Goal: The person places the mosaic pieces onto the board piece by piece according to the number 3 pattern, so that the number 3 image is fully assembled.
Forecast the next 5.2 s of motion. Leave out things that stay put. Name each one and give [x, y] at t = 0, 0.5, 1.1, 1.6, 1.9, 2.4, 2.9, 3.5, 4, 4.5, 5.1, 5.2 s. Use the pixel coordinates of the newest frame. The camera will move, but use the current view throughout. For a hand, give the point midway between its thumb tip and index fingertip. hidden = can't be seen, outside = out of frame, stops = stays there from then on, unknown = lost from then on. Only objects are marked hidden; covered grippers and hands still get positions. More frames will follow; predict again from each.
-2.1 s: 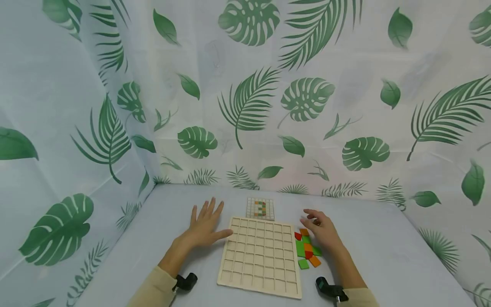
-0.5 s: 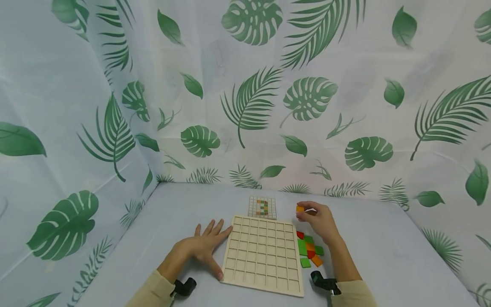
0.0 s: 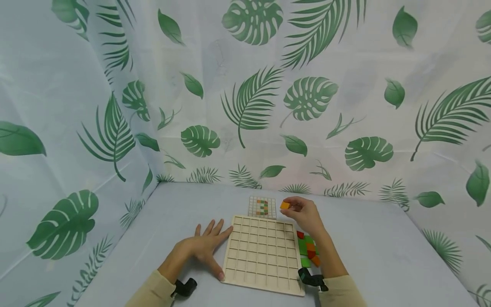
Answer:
orange square tile: [285, 206] [269, 207] [259, 216] [256, 226] [255, 227] stops
right hand: [290, 206] [275, 207] [265, 217] [262, 227] [261, 229] [261, 230] [261, 230] [261, 230] [261, 229] [275, 218] [300, 218] [303, 219]

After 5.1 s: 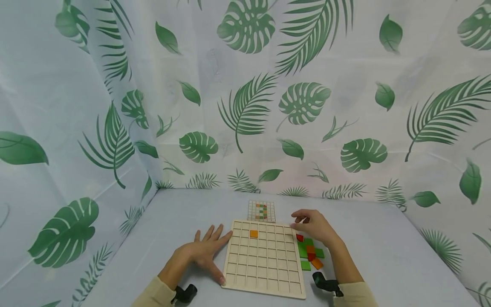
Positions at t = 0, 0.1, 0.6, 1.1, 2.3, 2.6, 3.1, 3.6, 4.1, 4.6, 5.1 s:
green square tile: [308, 242] [308, 242] [308, 242] [308, 242] [308, 239] [308, 239] [309, 239] [307, 232] [305, 219] [292, 213] [279, 210]
right hand: [299, 220] [301, 221] [309, 232] [313, 237] [315, 239] [315, 238] [316, 240] [314, 232] [311, 218] [299, 215] [285, 211]

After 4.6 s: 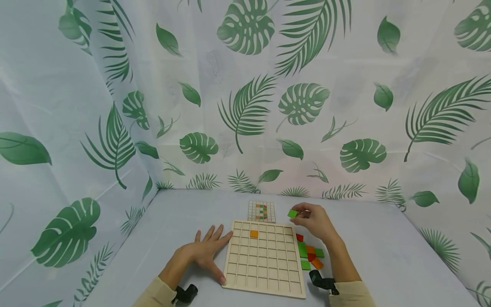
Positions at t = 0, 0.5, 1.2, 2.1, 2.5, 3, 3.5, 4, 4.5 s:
green square tile: [292, 213] [279, 210] [268, 222] [264, 232] stops
right hand: [299, 215] [285, 210] [276, 223] [271, 233] [270, 235] [269, 235] [270, 234] [279, 226] [293, 225]

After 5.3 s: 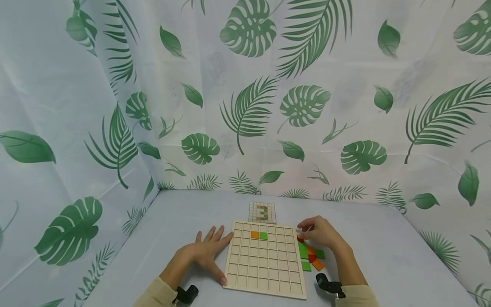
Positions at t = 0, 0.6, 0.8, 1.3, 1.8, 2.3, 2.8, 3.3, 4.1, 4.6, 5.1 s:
red tile with a cut corner: [300, 239] [300, 238] [300, 237] [300, 237] [300, 236] [300, 224] [293, 218] [282, 221] [273, 233] stops
right hand: [305, 232] [306, 237] [307, 237] [308, 238] [307, 238] [306, 225] [297, 219] [286, 221] [279, 230] stops

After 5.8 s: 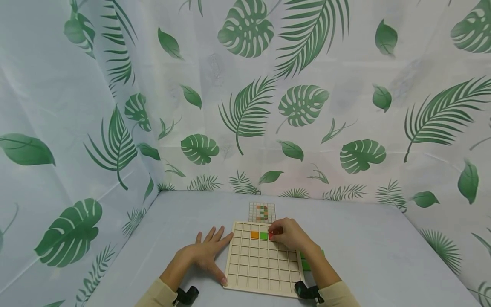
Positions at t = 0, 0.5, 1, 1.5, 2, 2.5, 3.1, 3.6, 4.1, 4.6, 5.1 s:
green square tile: [303, 247] [303, 247] [303, 247] [303, 247] [303, 247] [303, 247] [303, 247] [302, 246] [302, 245] [302, 244] [301, 237]
right hand: [277, 235] [277, 236] [277, 236] [285, 225] [298, 224] [302, 228] [308, 241] [309, 246] [309, 246] [309, 245] [309, 235]

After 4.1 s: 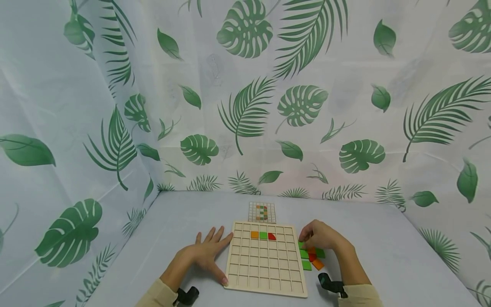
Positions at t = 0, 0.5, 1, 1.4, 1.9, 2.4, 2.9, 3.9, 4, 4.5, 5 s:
green square tile: [302, 245] [302, 244] [301, 236] [298, 226] [291, 224] [282, 228] [275, 229] [271, 239] [271, 240] [272, 242] [272, 244]
right hand: [309, 245] [309, 245] [308, 235] [305, 225] [297, 223] [288, 227] [283, 229] [279, 238] [279, 239] stops

